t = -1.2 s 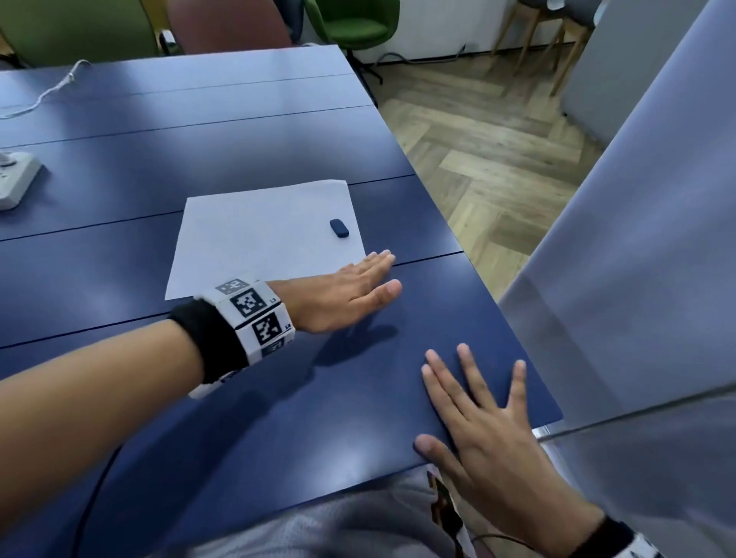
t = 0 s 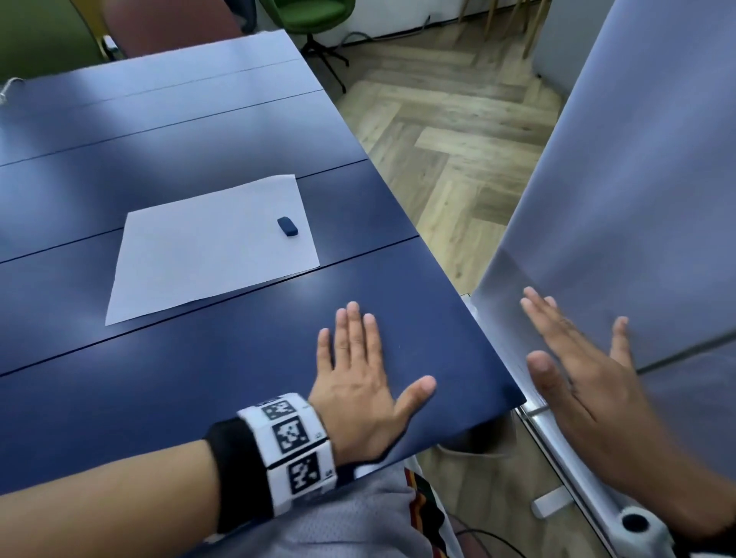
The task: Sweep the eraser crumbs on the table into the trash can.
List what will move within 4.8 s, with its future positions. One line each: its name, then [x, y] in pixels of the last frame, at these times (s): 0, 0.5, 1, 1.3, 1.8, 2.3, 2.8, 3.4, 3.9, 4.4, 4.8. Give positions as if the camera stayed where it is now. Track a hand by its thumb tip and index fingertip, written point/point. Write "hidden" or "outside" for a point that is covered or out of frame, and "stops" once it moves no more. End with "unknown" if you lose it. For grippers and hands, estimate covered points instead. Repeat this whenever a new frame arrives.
small beige trash can: [481, 438] [481, 438] [481, 438] [481, 438] [481, 438] [500, 319] [600, 298] [624, 351] [663, 383] hidden hidden
left hand: [434, 376]/[369, 316] [405, 264]/[362, 246] [424, 277]/[400, 234] [420, 280]/[400, 229] [424, 278]/[402, 227] [421, 283]/[401, 228] [418, 368]/[353, 314] [433, 352]/[360, 294] [590, 386]/[522, 305] [608, 455]/[546, 360] [425, 322]/[362, 275]
right hand: [533, 353]/[516, 294] [451, 446]/[450, 382] [530, 342]/[534, 328] [520, 406]/[529, 413] [501, 421]/[515, 423] [493, 399]/[504, 394] [551, 323]/[572, 319] [573, 326]/[602, 323] [571, 333]/[598, 330] [567, 351]/[593, 349] [563, 358]/[589, 353]

